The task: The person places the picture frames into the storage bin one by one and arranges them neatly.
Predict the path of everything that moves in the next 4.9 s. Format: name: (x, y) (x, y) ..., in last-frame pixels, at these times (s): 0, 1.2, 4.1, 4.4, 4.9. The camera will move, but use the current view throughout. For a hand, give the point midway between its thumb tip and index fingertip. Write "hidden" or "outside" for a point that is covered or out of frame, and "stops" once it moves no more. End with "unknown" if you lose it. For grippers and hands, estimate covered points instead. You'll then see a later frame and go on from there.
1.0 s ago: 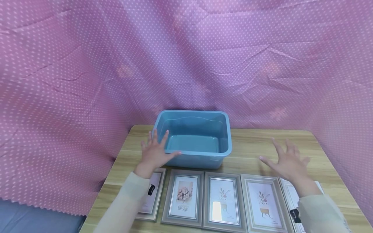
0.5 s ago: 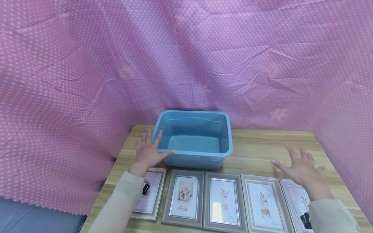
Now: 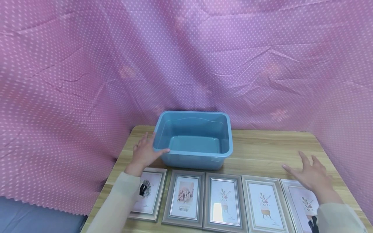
white picture frame: (308, 208) (308, 208) (328, 198) (335, 194) (351, 198)
left hand: (159, 139) (154, 142) (150, 144) stops
right hand: (290, 157) (317, 176) (328, 179) (333, 174) (339, 167)

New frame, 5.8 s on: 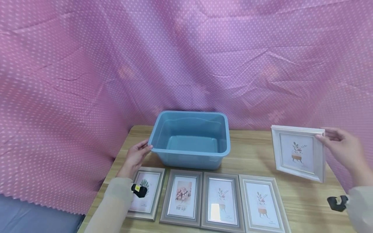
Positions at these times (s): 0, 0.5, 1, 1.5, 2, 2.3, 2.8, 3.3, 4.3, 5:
white picture frame: (297, 153) (280, 131) (262, 113) (248, 107) (234, 107) (226, 109) (222, 117) (221, 124) (221, 130) (221, 133)
right hand: (317, 133) (299, 118) (282, 105) (265, 101) (249, 102) (240, 105) (232, 114) (227, 121) (222, 132) (222, 136)

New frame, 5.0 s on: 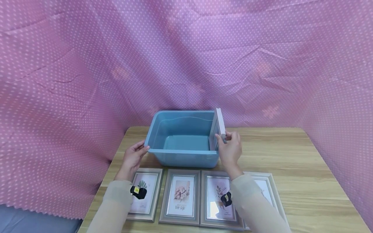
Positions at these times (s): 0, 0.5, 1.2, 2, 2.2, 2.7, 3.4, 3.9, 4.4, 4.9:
right hand: (218, 134) (218, 138) (218, 140) (219, 140) (221, 141) (233, 147) (245, 153) (255, 158) (264, 164) (267, 172)

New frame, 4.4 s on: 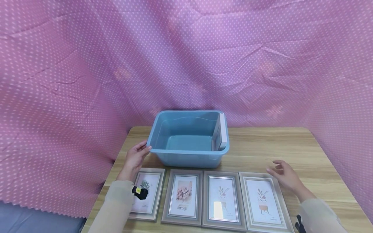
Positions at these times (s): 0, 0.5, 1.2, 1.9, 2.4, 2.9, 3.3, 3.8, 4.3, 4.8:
beige picture frame: (263, 201) (263, 201) (263, 201) (263, 204) (266, 201) (268, 195) (269, 190) (272, 179) (270, 164) (267, 151)
right hand: (268, 165) (271, 173) (270, 180) (272, 179) (274, 175) (277, 165) (280, 158) (285, 150) (285, 142) (283, 135)

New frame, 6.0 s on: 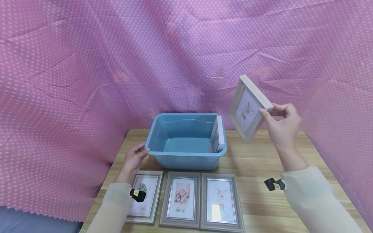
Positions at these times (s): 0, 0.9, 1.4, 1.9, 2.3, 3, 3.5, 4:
beige picture frame: (248, 109) (224, 98) (212, 109) (208, 123) (207, 128) (209, 131) (210, 132) (211, 134)
right hand: (265, 108) (237, 100) (221, 112) (214, 125) (210, 132) (209, 137) (209, 140) (209, 143)

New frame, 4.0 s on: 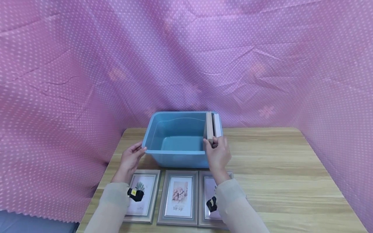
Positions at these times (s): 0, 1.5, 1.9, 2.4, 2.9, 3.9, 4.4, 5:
right hand: (207, 140) (209, 140) (209, 140) (209, 139) (213, 138) (227, 156) (231, 168) (228, 174)

